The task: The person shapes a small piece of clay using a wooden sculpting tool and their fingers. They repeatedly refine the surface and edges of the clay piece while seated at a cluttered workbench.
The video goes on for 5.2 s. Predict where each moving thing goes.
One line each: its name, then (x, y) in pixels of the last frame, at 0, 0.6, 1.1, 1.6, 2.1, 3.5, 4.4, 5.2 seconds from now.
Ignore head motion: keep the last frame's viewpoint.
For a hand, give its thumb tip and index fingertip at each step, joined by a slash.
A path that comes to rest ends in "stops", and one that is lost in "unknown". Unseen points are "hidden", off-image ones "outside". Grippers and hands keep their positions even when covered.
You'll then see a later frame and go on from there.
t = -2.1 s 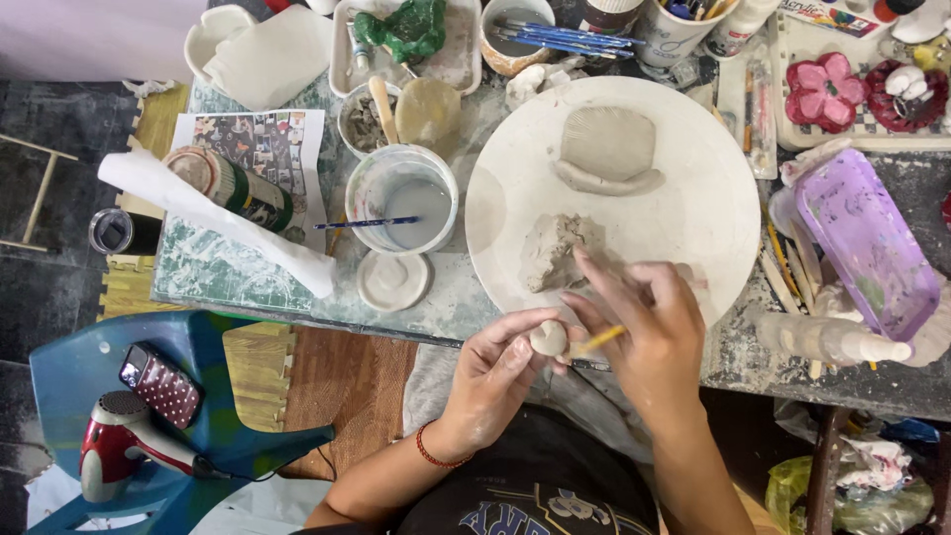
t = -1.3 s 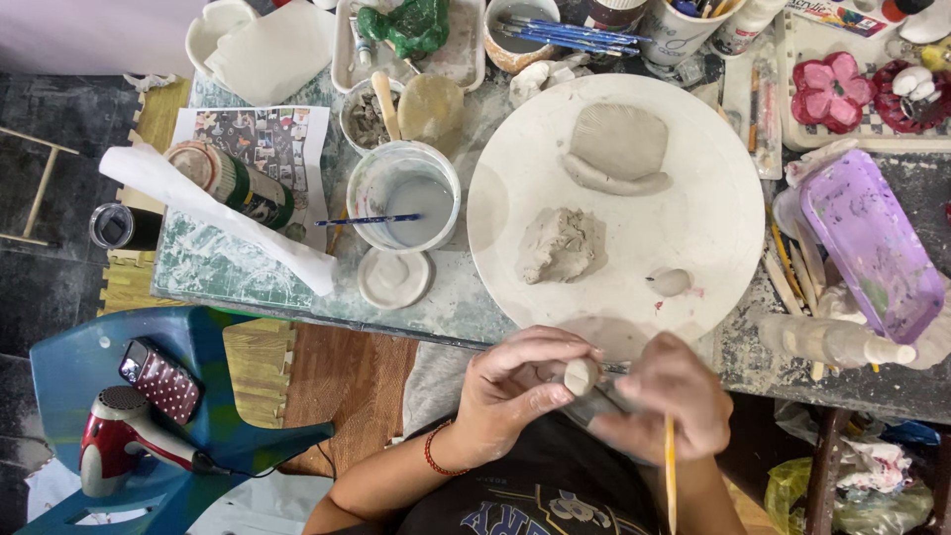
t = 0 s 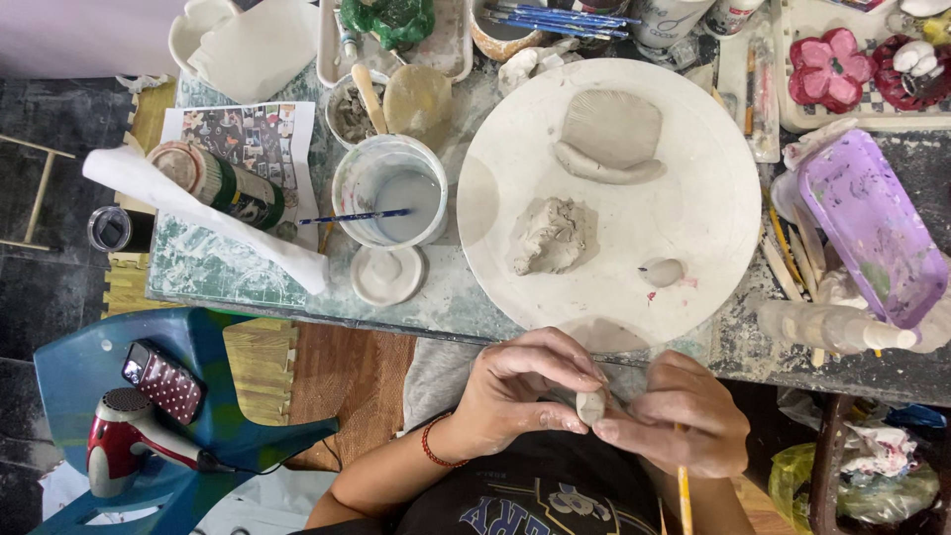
small rounded clay piece: (591, 406) (592, 367) (600, 370) (599, 368) (578, 353) (606, 355) (637, 346) (634, 346)
yellow sculpting tool: (684, 487) (702, 468) (682, 412) (677, 418) (680, 364) (719, 395) (740, 391) (732, 401)
left hand: (577, 431)/(589, 390) (567, 372)/(596, 340) (573, 372)/(596, 347) (570, 368)/(596, 340) (567, 373)/(571, 325) (615, 381)/(619, 336) (629, 367)/(654, 327) (628, 362)/(647, 331)
right hand: (595, 430)/(608, 427) (638, 424)/(653, 385) (602, 381)/(612, 334) (624, 376)/(607, 327) (604, 311)/(622, 311) (692, 386)/(703, 378) (704, 372)/(725, 364) (691, 373)/(718, 369)

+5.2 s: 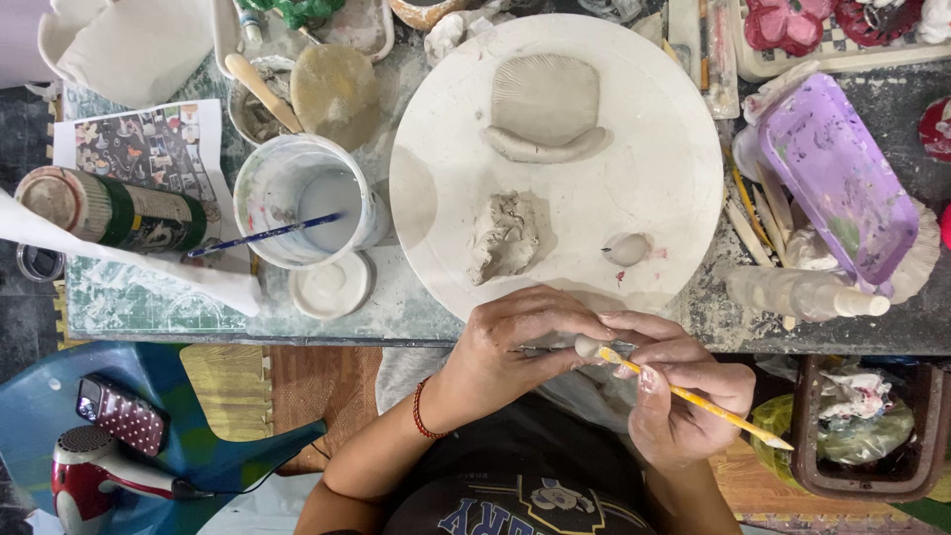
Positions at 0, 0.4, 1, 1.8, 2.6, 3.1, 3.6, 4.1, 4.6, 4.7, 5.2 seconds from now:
small rounded clay piece: (588, 346) (589, 348) (592, 349) (591, 348) (599, 352) (595, 348) (601, 355) (587, 346) (614, 359) (606, 367) (599, 359)
yellow sculpting tool: (694, 398) (689, 399) (698, 403) (690, 405) (705, 418) (695, 407) (722, 416) (696, 406) (702, 404) (695, 407) (709, 385)
left hand: (585, 362)/(600, 331) (583, 361)/(599, 331) (590, 360)/(603, 332) (587, 362)/(603, 330) (593, 363)/(609, 334) (593, 363)/(610, 332) (601, 373)/(609, 336) (601, 361)/(590, 326) (587, 393)/(608, 317) (588, 400)/(615, 334) (597, 378)/(609, 351)
right hand: (650, 371)/(678, 364) (641, 370)/(663, 363) (659, 377)/(683, 367) (639, 374)/(675, 362) (659, 391)/(696, 377) (638, 372)/(677, 364) (693, 386)/(715, 379) (606, 408)/(669, 386) (605, 384)/(667, 385) (601, 396)/(662, 396) (731, 417)/(683, 379)

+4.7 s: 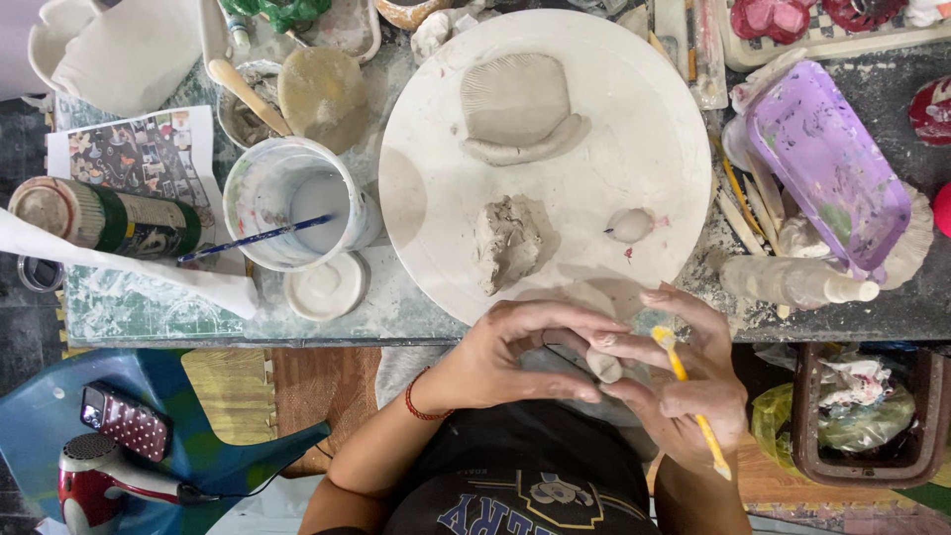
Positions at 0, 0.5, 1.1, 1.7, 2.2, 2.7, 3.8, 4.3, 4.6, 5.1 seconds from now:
yellow sculpting tool: (692, 401) (706, 379) (730, 382) (720, 394) (714, 390) (712, 405) (715, 412) (762, 430) (733, 421) (724, 415)
left hand: (586, 396)/(611, 330) (594, 374)/(605, 347) (595, 367)/(613, 329) (597, 370)/(616, 329) (595, 370)/(619, 334) (597, 375)/(618, 339) (601, 384)/(622, 350) stops
right hand: (600, 393)/(660, 391) (728, 411)/(680, 373) (698, 387)/(706, 367) (670, 379)/(701, 368) (656, 375)/(690, 362) (649, 377)/(688, 369) (654, 387)/(692, 375) (711, 404)/(750, 397) (671, 399)/(717, 390) (660, 383)/(701, 373)

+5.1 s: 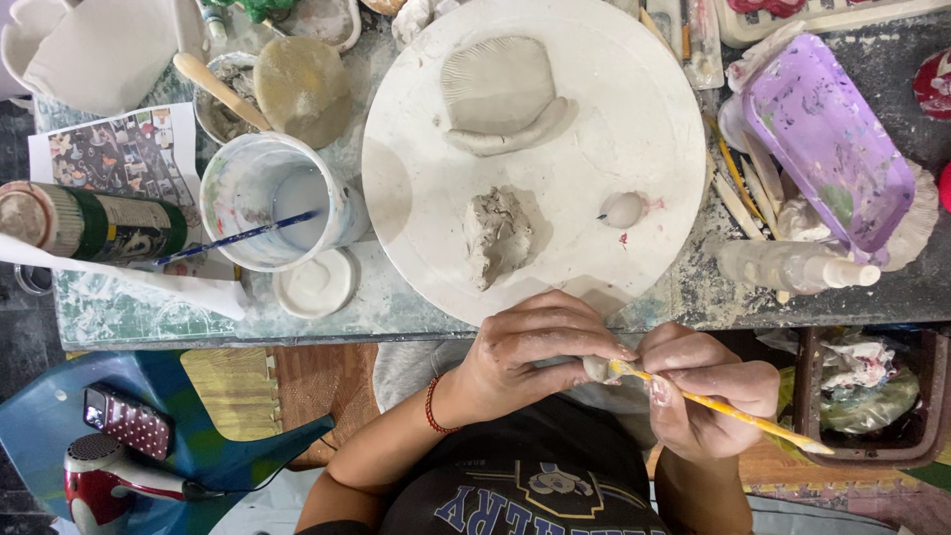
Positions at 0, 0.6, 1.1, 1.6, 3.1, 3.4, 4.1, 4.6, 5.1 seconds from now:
small rounded clay piece: (599, 367) (601, 367) (598, 366) (601, 367) (605, 343) (608, 349) (607, 352) (607, 355) (589, 352)
yellow sculpting tool: (719, 409) (731, 416) (716, 412) (752, 423) (744, 420) (724, 410) (709, 409) (743, 416) (751, 419)
left hand: (594, 383)/(617, 351) (598, 383)/(618, 352) (600, 381)/(620, 350) (603, 399)/(620, 348) (609, 371)/(623, 324) (606, 368)/(622, 327) (604, 368)/(625, 331) (606, 375)/(626, 335) (614, 373)/(597, 326)
right hand: (654, 377)/(695, 367) (671, 391)/(708, 381) (651, 381)/(685, 370) (692, 419)/(702, 385) (714, 405)/(690, 379) (670, 382)/(711, 375) (642, 375)/(691, 373) (675, 380)/(716, 377) (740, 447)/(705, 391)

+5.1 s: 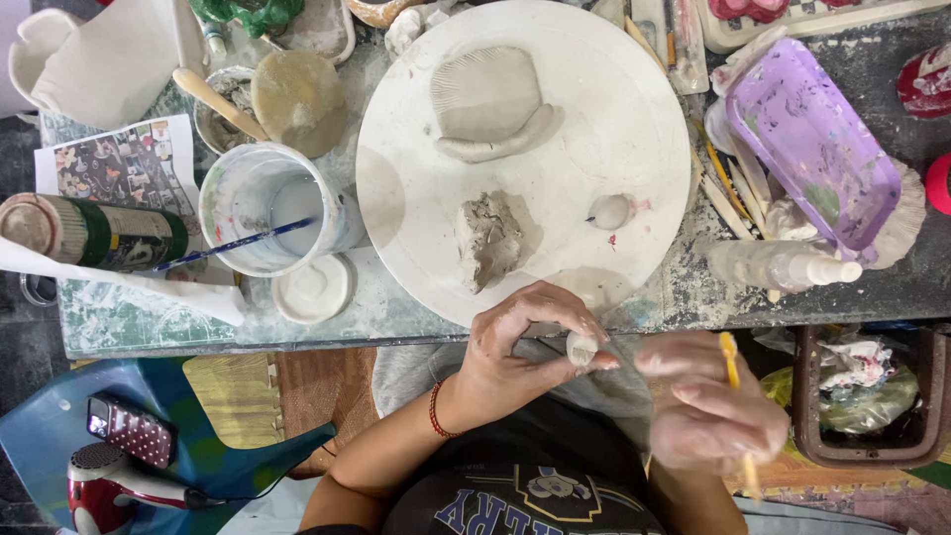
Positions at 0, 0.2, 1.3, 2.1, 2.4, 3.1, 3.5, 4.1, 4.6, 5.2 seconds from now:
yellow sculpting tool: (740, 412) (695, 406) (685, 394) (727, 389) (714, 387) (709, 392) (709, 397) (698, 392) (703, 388) (737, 365)
left hand: (606, 369)/(588, 323) (603, 362)/(580, 323) (592, 368)/(604, 314) (591, 357)/(601, 327) (588, 358)/(609, 330) (592, 358)/(610, 327) (591, 358)/(609, 329) (586, 361)/(605, 335) (590, 361)/(608, 333) (599, 367)/(605, 318)
right hand: (729, 440)/(695, 385) (609, 399)/(658, 379) (596, 367)/(650, 372) (708, 384)/(708, 369) (686, 376)/(706, 364) (679, 374)/(688, 370) (681, 391)/(676, 375) (666, 377)/(666, 371) (675, 385)/(682, 366) (742, 364)/(736, 351)

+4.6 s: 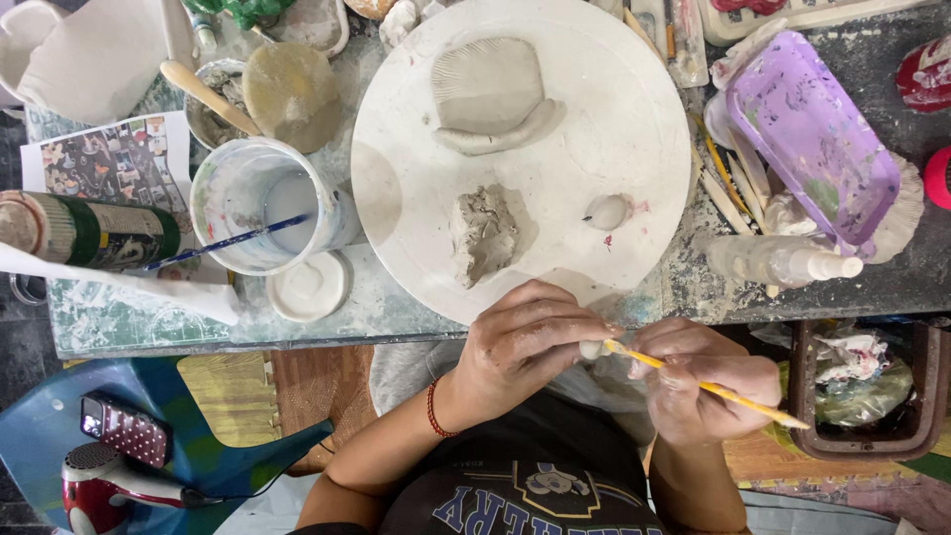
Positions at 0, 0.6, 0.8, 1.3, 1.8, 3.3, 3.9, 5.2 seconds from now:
small rounded clay piece: (593, 348) (595, 337) (593, 333) (586, 327) (574, 324) (551, 330) (557, 322) (548, 308)
yellow sculpting tool: (706, 385) (740, 361) (741, 360) (703, 351) (678, 360) (702, 374) (672, 345) (677, 381)
left hand: (591, 358)/(609, 329) (600, 364)/(607, 315) (600, 366)/(606, 305) (594, 358)/(587, 310) (587, 353)/(582, 304) (559, 355)/(577, 314) (566, 351)/(559, 294) (543, 336)/(543, 291)
right hand: (677, 382)/(684, 363) (745, 361)/(739, 347) (765, 365)/(736, 340) (616, 343)/(672, 354) (618, 354)/(641, 354) (710, 410)/(698, 351) (655, 335)/(678, 341) (618, 338)/(628, 331)

